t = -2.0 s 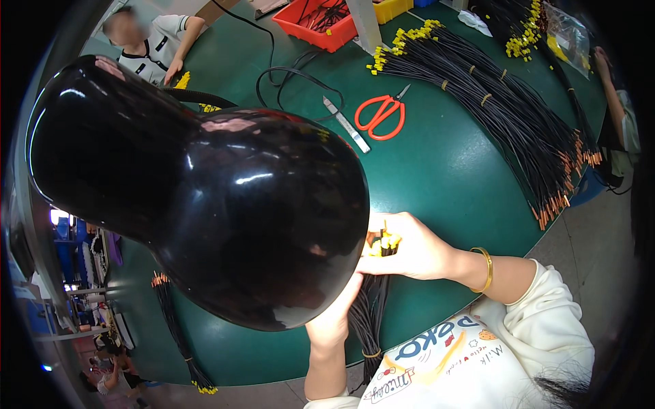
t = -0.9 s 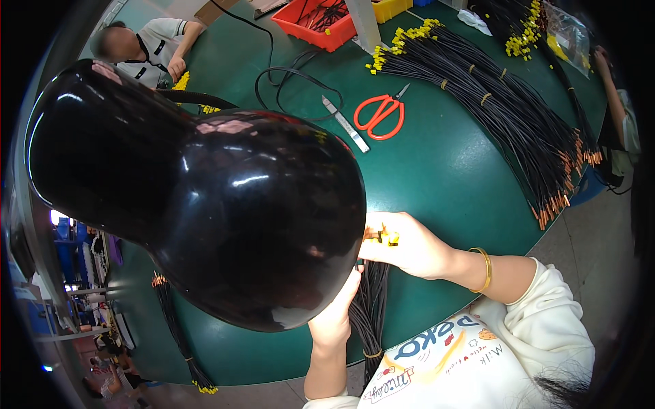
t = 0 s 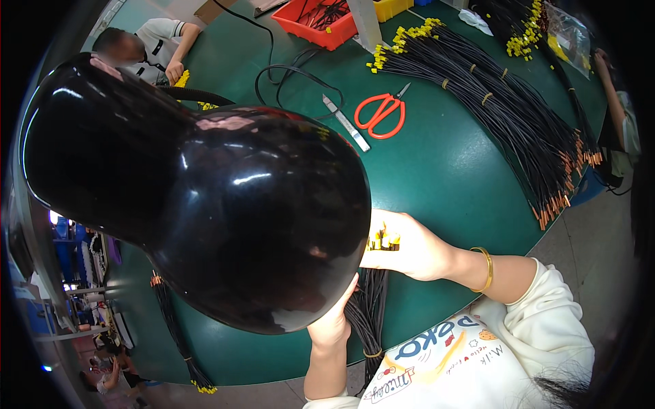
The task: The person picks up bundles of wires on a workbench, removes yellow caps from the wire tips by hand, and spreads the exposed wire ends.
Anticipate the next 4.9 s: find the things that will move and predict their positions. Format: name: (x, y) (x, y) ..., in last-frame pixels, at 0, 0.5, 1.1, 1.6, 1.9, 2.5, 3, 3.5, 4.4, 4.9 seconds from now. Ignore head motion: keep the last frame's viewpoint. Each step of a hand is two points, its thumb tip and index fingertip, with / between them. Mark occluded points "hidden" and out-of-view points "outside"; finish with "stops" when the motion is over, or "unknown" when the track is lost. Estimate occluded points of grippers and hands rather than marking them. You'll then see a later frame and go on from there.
left hand: (351, 273)/(338, 263) (343, 277)/(336, 269) (338, 278)/(329, 268) (337, 270)/(329, 263) (362, 269)/(350, 256) (355, 268)/(346, 262) (351, 269)/(342, 265) (358, 271)/(356, 265) (352, 273)/(349, 269) (363, 274)/(354, 273)
right hand: (360, 261)/(345, 240) (362, 266)/(348, 260) (360, 271)/(351, 264) (355, 255)/(349, 246) (354, 258)/(346, 246) (354, 257)/(343, 248) (358, 267)/(347, 258) (359, 263)/(349, 252) (359, 267)/(357, 254) (359, 271)/(347, 258)

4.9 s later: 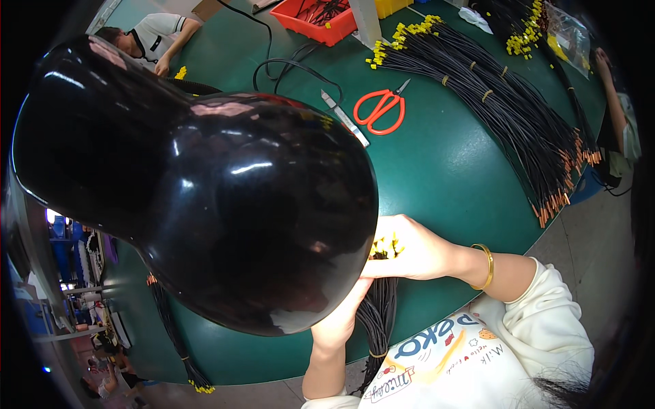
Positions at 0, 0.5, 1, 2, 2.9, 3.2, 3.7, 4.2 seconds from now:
right hand: (359, 269)/(347, 255) (356, 262)/(353, 250) (359, 254)/(350, 242) (366, 272)/(359, 256) (360, 274)/(354, 259) (363, 271)/(354, 261) stops

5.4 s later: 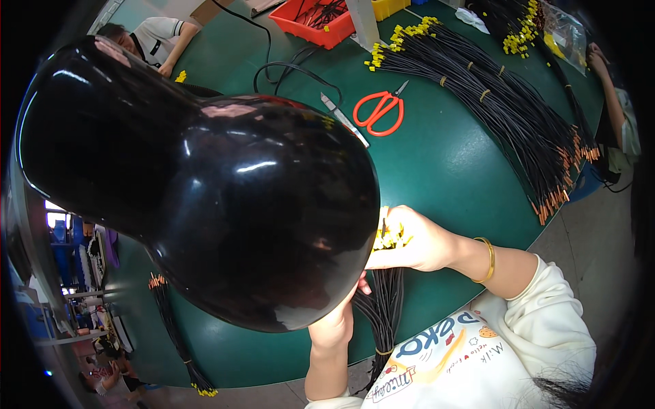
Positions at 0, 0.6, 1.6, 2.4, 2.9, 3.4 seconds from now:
left hand: (347, 275)/(353, 272) (362, 272)/(353, 262) (357, 266)/(352, 266) (368, 275)/(362, 263) (359, 270)/(352, 258) (358, 269)/(354, 258)
right hand: (370, 266)/(353, 253) (366, 268)/(354, 257) (363, 253)/(351, 256) (368, 250)/(357, 240) (364, 260)/(352, 250) (365, 261)/(349, 240)

